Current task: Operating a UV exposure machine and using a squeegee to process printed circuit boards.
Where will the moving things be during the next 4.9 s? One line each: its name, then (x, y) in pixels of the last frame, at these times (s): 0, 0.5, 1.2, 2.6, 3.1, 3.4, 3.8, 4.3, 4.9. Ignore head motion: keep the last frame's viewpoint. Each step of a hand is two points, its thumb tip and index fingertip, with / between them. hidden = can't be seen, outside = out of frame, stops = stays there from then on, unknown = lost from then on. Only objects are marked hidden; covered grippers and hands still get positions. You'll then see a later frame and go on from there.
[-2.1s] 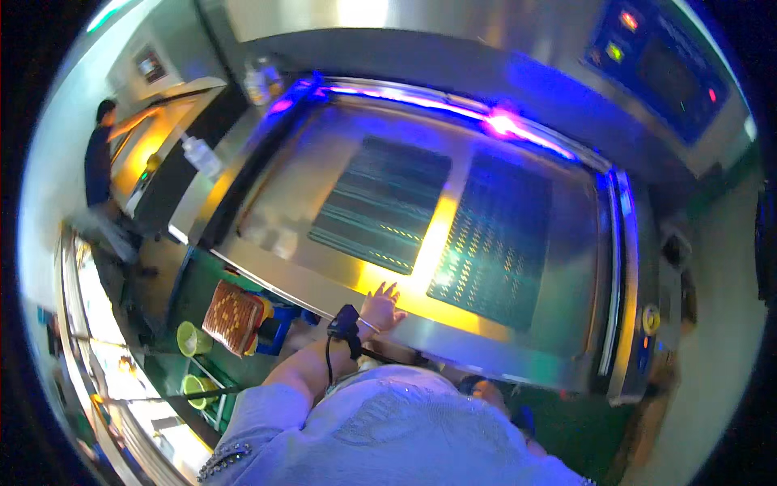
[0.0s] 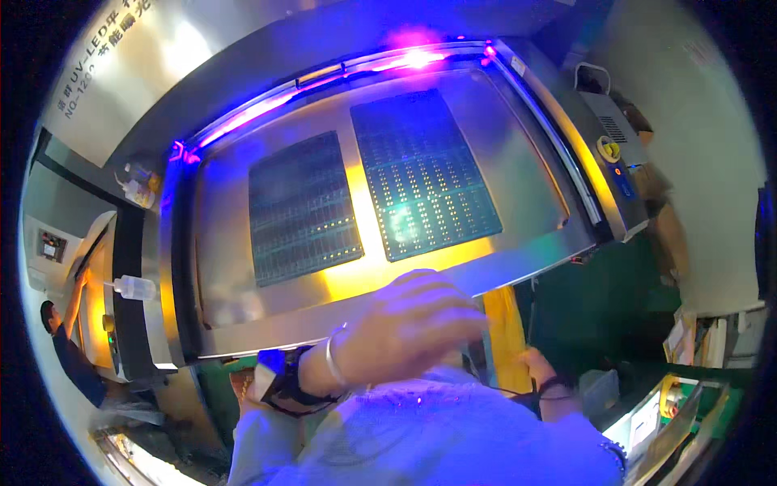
yellow squeegee: (506, 340) (570, 300) (471, 259) (468, 260) (465, 260) (462, 260) (462, 260) (463, 261) (416, 147)
left hand: (453, 345)/(464, 326) outside (384, 285)/(383, 257) (382, 281)/(376, 262) (322, 292)/(305, 282) (323, 294)/(306, 282) (324, 295)/(307, 282) (325, 297)/(306, 283) (328, 303)/(307, 289)
right hand: (514, 358)/(510, 348) (571, 358)/(574, 340) (502, 258)/(491, 243) (496, 265)/(477, 245) (493, 263)/(474, 246) (493, 262)/(472, 246) (485, 273)/(473, 244) (492, 263)/(473, 247) (447, 136)/(423, 133)

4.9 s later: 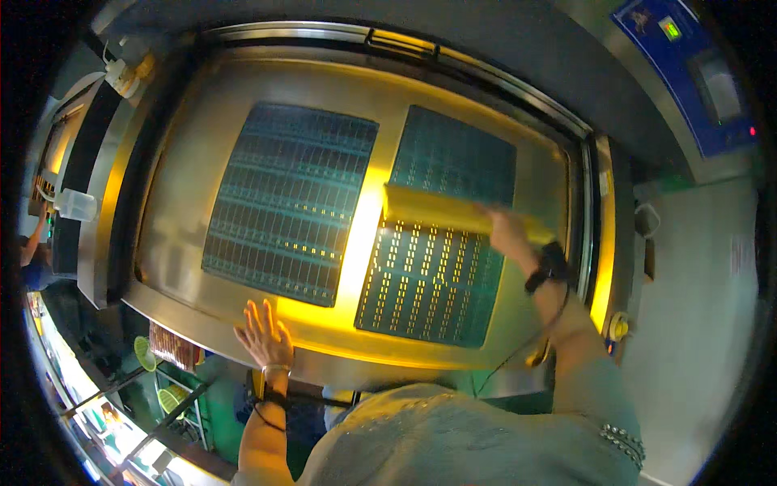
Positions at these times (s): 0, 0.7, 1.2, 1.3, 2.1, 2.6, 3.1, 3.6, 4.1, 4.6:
yellow squeegee: (461, 215) (394, 282) (326, 129) (340, 101) (283, 329) (393, 352) (402, 377) (379, 394) (434, 305) (415, 354)
left hand: (277, 326)/(263, 302) (252, 309)/(241, 294) (191, 295)/(178, 281) (192, 293)/(179, 279) (297, 332)/(291, 318) (370, 344)/(360, 326) (377, 357)/(361, 348) (351, 386)/(345, 371) (286, 425)/(282, 423) (253, 379)/(258, 378)
right hand: (499, 228)/(479, 207) (430, 296)/(414, 276) (357, 136)/(339, 118) (366, 108)/(354, 94) (323, 355)/(319, 327) (609, 358)/(610, 358) (598, 369)/(601, 362) (406, 389)/(403, 379) (438, 340)/(446, 327) (363, 334)/(360, 322)

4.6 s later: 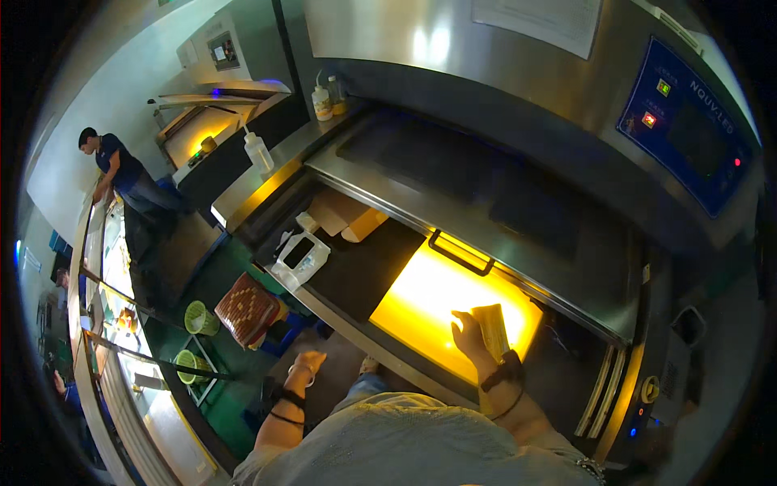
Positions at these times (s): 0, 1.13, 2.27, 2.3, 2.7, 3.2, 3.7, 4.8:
yellow squeegee: (492, 340) (498, 392) stops
dark green circuit board with cross marks: hidden (415, 203) (410, 219) (412, 219) (433, 228) (413, 219) (350, 249) (121, 406)
exposure frame lid with black handle: hidden (476, 244) (481, 109) (483, 108) (542, 122) stops
left hand: (319, 356)/(321, 361) (399, 335)/(402, 340) (333, 224)/(327, 227) (327, 224)/(321, 225) (349, 217)/(341, 220) (335, 228)/(326, 234) (284, 341)/(290, 327) (166, 445)/(150, 448)
right hand: (452, 325)/(454, 314) (397, 358)/(410, 351) (560, 93)/(569, 60) (561, 75)/(569, 43) (465, 283)/(480, 266) (453, 301)/(457, 285) (485, 290)/(474, 269) (365, 315)/(365, 307)

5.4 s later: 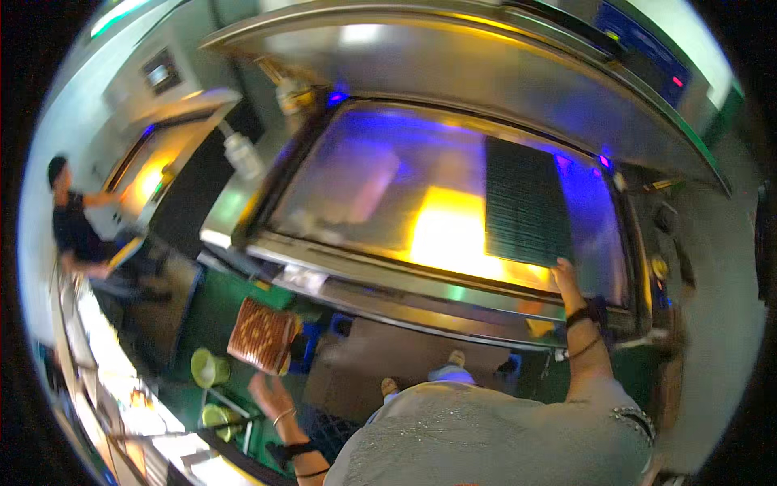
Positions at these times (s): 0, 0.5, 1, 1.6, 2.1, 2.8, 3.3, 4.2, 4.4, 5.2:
dark green striped circuit board: (527, 203) (521, 207) (540, 243) outside outside outside outside hidden hidden hidden
teal circuit board with fine grid pattern: hidden hidden hidden hidden hidden outside (570, 317) (501, 209) (508, 206) (511, 212)
exposure frame lid with black handle: (486, 75) (486, 75) (486, 75) (486, 75) (486, 75) (486, 75) (486, 75) (486, 75) (486, 75) (467, 160)
left hand: (272, 393)/(258, 389) (461, 245)/(455, 250) (467, 304)/(453, 303) unknown
right hand: (539, 267)/(544, 259) (549, 267)/(553, 268) (520, 289)/(520, 283) outside outside outside (536, 376)/(544, 368) (527, 285)/(533, 269) (535, 277)/(537, 262) (548, 188)/(555, 175)

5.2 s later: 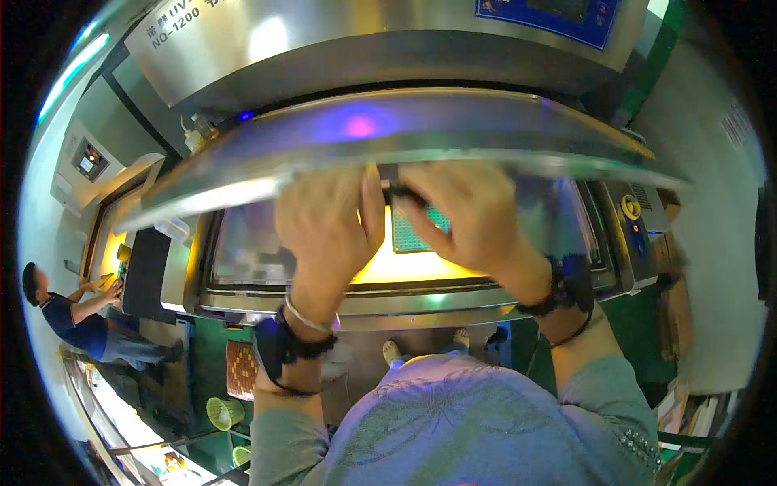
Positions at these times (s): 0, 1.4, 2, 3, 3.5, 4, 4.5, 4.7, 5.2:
yellow squeegee: (504, 301) (504, 301) hidden (514, 332) (582, 368) (469, 258) (436, 269) (457, 257) (456, 244)
exposure frame lid with black handle: (388, 143) (361, 211) stops
left hand: (374, 172)/(357, 191) (398, 272)/(386, 250) (389, 280)/(374, 259) (410, 274)/(398, 255) (406, 279)/(393, 261) (389, 280)/(380, 272) (386, 291)/(384, 295) (389, 279)/(382, 279) (389, 274)/(378, 272)
right hand: (412, 201)/(416, 181) (502, 334)/(509, 323) (490, 318)/(496, 305) (513, 337)/(516, 332) (558, 417)/(564, 417) (543, 266)/(535, 256) (500, 271)/(488, 255) (510, 266)/(501, 254) (513, 260)/(509, 250)

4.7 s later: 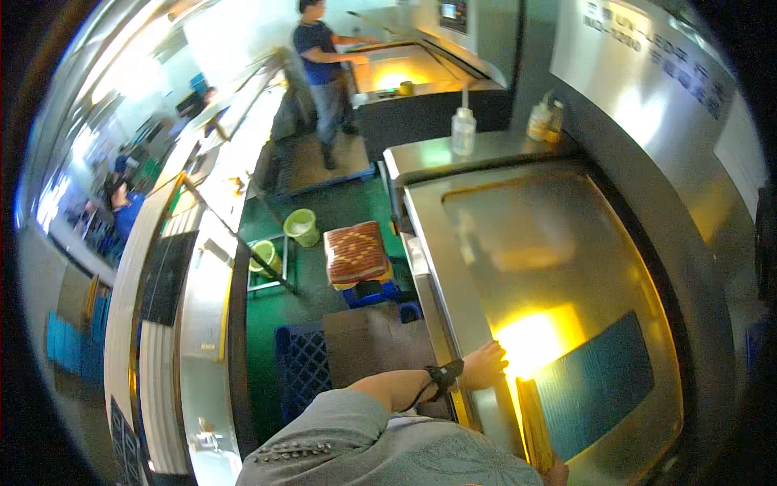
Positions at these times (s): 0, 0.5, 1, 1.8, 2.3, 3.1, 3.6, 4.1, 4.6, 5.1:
yellow squeegee: (533, 425) (543, 418) (533, 426) (527, 441) (527, 439) (529, 440) (529, 437) (529, 435) (613, 384) (639, 360)
right hand: (529, 473)/(540, 460) (534, 472)/(543, 465) (531, 468)/(544, 454) (516, 473)/(537, 451) (519, 470)/(538, 450) (520, 468)/(539, 450) (518, 466)/(539, 449) (513, 467)/(537, 449) (617, 413)/(620, 394) (639, 388)/(640, 385)

